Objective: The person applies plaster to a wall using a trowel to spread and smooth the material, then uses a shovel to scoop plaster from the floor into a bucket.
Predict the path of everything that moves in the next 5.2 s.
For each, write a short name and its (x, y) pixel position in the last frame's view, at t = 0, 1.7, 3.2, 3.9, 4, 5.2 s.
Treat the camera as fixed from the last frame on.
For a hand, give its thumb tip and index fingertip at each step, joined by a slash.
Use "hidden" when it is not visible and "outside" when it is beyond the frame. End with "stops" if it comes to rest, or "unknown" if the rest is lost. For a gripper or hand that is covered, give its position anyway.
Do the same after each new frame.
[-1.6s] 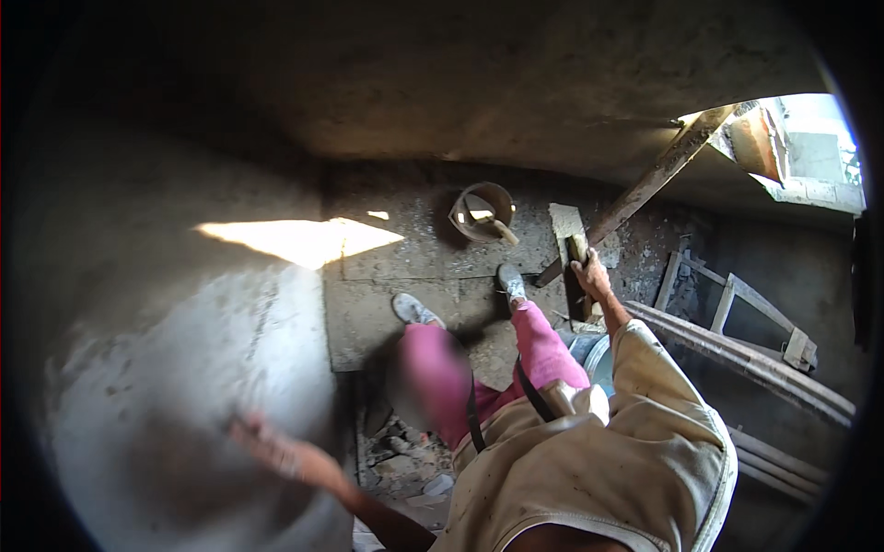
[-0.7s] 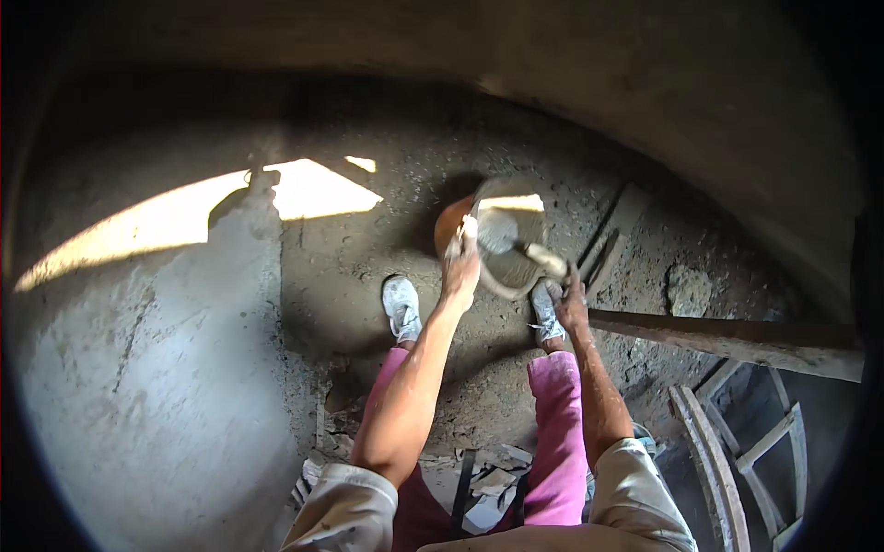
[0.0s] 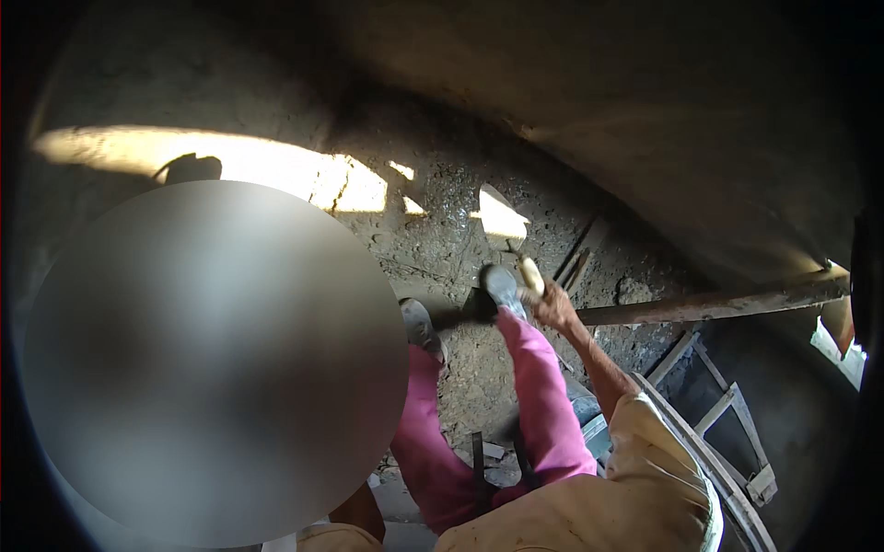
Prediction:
mortar-stained bucket with wire handle: hidden (320, 289) (322, 293) (319, 295) (319, 295) (314, 306)
wooden-handled metal trowel: (511, 237) (386, 188) (425, 112) (371, 158) (370, 159) (401, 123)
left hand: (288, 348)/(295, 344) (270, 313)/(282, 308) (279, 318)/(283, 315) (279, 321)/(280, 318) (279, 321)/(280, 319) (282, 336)/(285, 330)
right hand: (521, 289)/(535, 288) (418, 208)/(421, 194) (450, 146)/(455, 124) (399, 169)/(390, 156) (401, 166)/(390, 154) (435, 143)/(434, 128)

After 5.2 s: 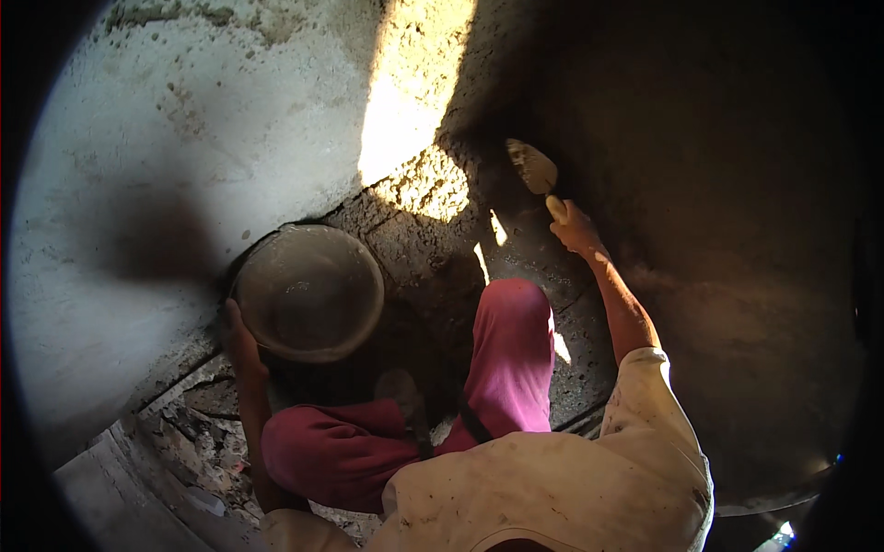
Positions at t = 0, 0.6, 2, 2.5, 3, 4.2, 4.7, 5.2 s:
wooden-handled metal trowel: (539, 178) (455, 235) (466, 193) (487, 177) (496, 213) (521, 158) (476, 186) (521, 157)
left hand: (233, 300)/(240, 297) (229, 291)/(232, 288) (238, 285)/(241, 277) (235, 291)/(240, 282) (227, 306)/(233, 299) (239, 297)/(245, 287) (238, 302)/(244, 290) (231, 309)/(236, 300)
right hand: (550, 223)/(555, 208) (413, 265)/(428, 265) (443, 242)/(456, 232) (483, 215)/(487, 210) (461, 246)/(470, 242) (506, 193)/(514, 180) (495, 233)/(500, 218) (564, 167)/(557, 149)

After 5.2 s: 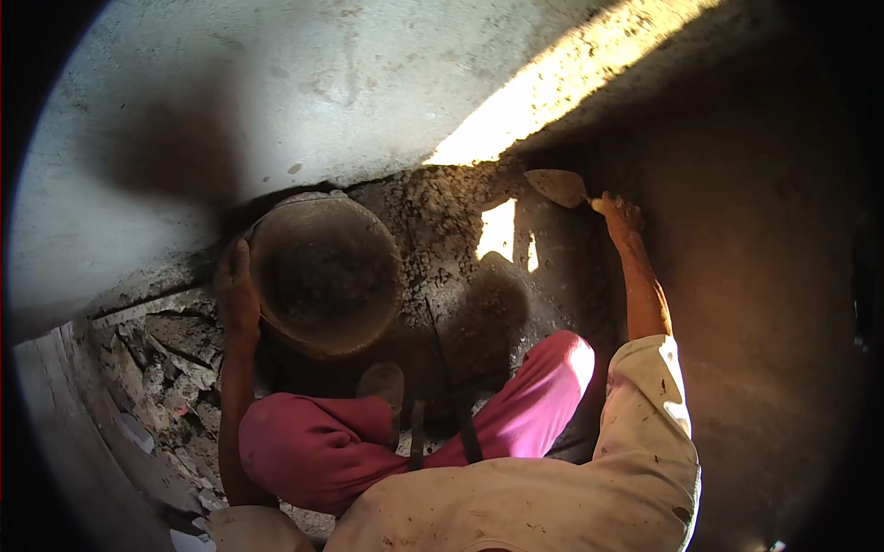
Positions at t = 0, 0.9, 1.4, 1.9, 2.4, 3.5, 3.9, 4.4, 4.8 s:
wooden-handled metal trowel: (568, 192) (498, 182) (424, 232) (511, 268) (439, 275) (560, 204) (512, 249) (464, 245) (524, 197)
left hand: (240, 245)/(245, 237) (247, 240)/(251, 234) (261, 232)/(262, 226) (253, 228)/(258, 225) (260, 240)/(262, 222) (240, 239)/(253, 236) (236, 250)/(242, 245) stops
right hand: (604, 216)/(604, 197) (533, 195)/(527, 184) (503, 248)/(494, 225) (500, 343)/(502, 324) (425, 292)/(438, 285) (574, 245)/(577, 225) (560, 278)/(562, 259) (503, 266)/(514, 254) (572, 219)/(576, 205)

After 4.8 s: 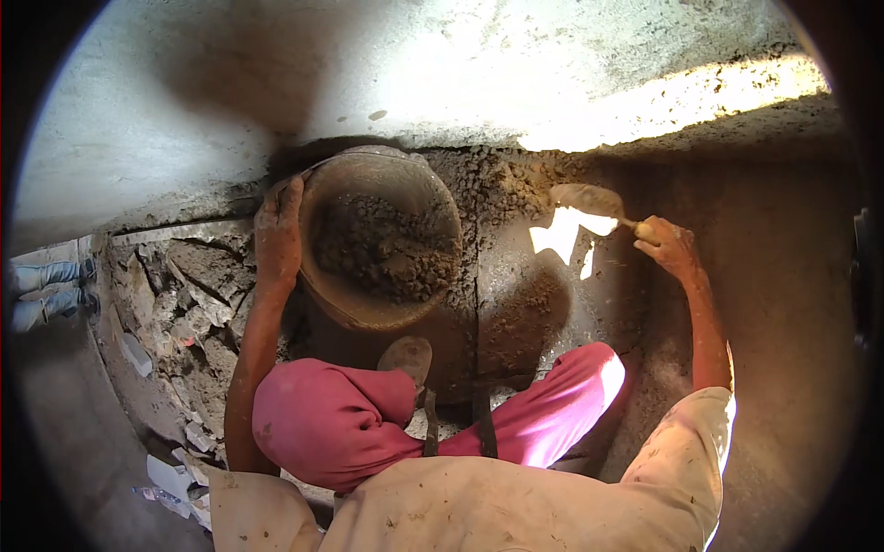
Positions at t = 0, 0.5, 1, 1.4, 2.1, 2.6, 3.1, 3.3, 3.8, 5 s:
mortar-stained bucket with wire handle: (378, 239) (383, 239) (376, 242) (382, 238) (348, 252) (298, 278) (296, 279) (314, 267) (303, 252) (309, 269)
wooden-handled metal trowel: (598, 206) (544, 176) (480, 179) (524, 218) (553, 265) (504, 286) (436, 252) (364, 286) (447, 357) (441, 230)
left hand: (295, 184)/(299, 180) (296, 195)/(297, 181) (288, 199)/(295, 194) (295, 187)/(302, 185) (250, 243)/(266, 232) (211, 289)/(224, 274) (211, 289)/(224, 278) (216, 264)/(228, 257) (210, 241)/(226, 236) (215, 272)/(230, 266)
right hand: (639, 241)/(645, 228) (580, 190)/(575, 178) (523, 193)/(515, 172) (582, 281)/(586, 253) (553, 294)/(565, 287) (490, 316)/(514, 304) (432, 324)/(453, 287) (415, 356)/(424, 318) (443, 404)/(452, 391) (442, 317)/(461, 283)

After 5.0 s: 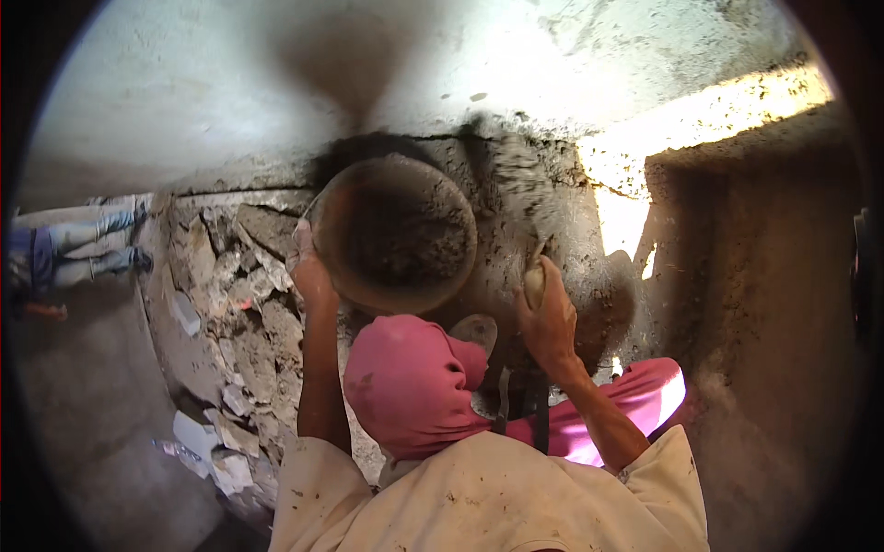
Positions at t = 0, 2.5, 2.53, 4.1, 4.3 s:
mortar-stained bucket with wire handle: (392, 235) (378, 225) (378, 225) (578, 546) outside
wooden-handled metal trowel: (525, 207) (671, 493) (651, 518) hidden hidden
left hand: (298, 226)/(312, 225) (346, 279)/(333, 253) (346, 287)/(332, 259) outside outside
right hand: (518, 289)/(539, 258) (645, 519)/(644, 514) (617, 544)/(618, 539) unknown

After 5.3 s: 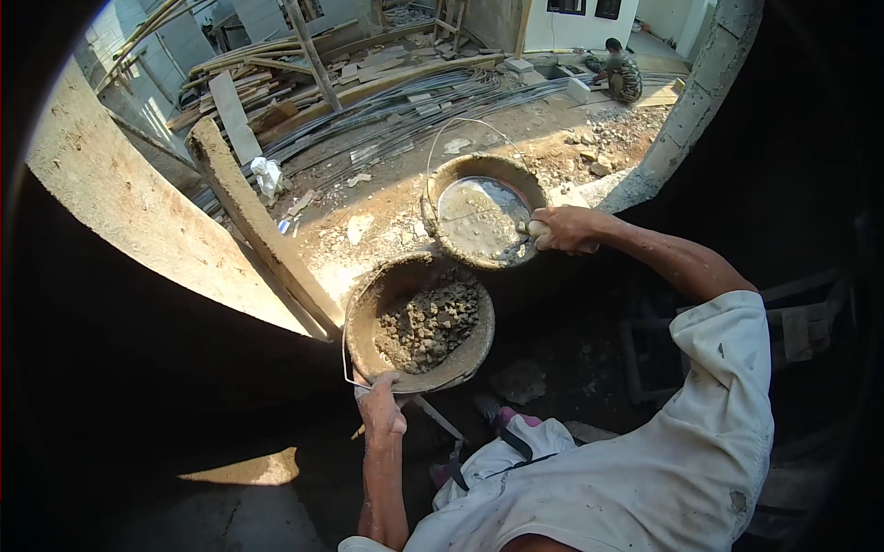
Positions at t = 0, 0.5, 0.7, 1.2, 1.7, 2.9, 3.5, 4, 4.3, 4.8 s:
mortar-stained bucket with wire handle: (418, 323) (434, 314) (430, 314) (432, 310) (420, 312) (429, 312) stops
wooden-handled metal trowel: (503, 225) (497, 234) (496, 231) (504, 202) (482, 217) (498, 232) (497, 214) (454, 253) (524, 190) (517, 204)
left hand: (395, 377)/(381, 360) (406, 362)/(398, 352) (407, 358)/(399, 349) (406, 353)/(389, 337) (399, 361)/(382, 346) (415, 354)/(392, 343) (410, 359)/(391, 348) stops
right hand: (542, 251)/(539, 238) (529, 256)/(534, 253) (533, 257)/(531, 252) (563, 247)/(556, 215) (561, 247)/(538, 221) (532, 253)/(524, 239) (549, 244)/(539, 222) (537, 272)/(513, 253) (578, 210)/(561, 189) (557, 218)/(539, 203)

